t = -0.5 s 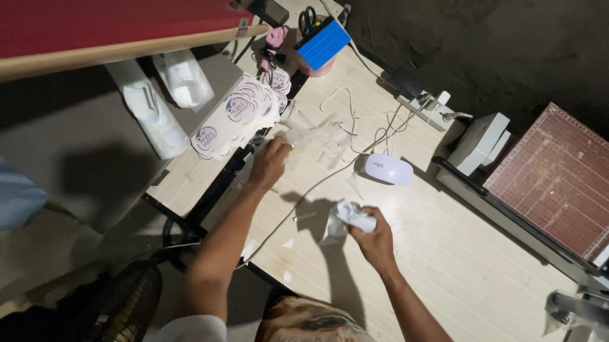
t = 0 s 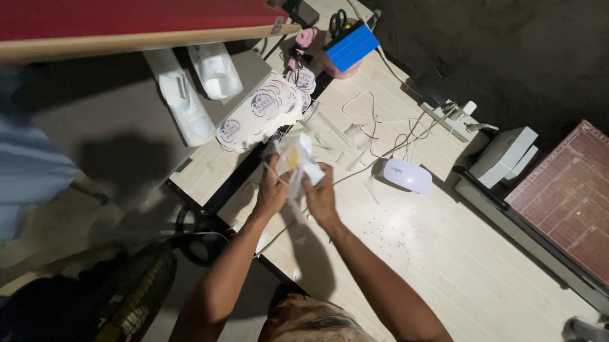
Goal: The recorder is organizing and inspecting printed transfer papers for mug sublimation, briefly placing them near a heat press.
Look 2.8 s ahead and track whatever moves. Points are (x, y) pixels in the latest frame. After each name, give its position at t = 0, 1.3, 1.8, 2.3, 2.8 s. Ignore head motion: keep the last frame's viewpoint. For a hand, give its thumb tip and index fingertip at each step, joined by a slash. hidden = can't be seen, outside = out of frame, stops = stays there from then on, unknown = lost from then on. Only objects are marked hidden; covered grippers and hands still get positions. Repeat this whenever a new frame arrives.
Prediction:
crumpled white paper: (306, 163) (195, 166) (196, 174) (198, 169) (198, 169)
bunch of translucent film scraps: (290, 161) (230, 164) (231, 165) (232, 172) (232, 172)
clear film strip: hidden (295, 217) (294, 219) (295, 219) (308, 229)
left hand: (287, 173)/(279, 153) (245, 177)/(228, 135) (253, 161)/(235, 141) (303, 163)/(297, 150) (327, 159)/(333, 145)
right hand: (303, 177)/(314, 167) (319, 225)/(313, 209) (318, 229)/(312, 214) (321, 230)/(315, 214) (339, 246)/(333, 232)

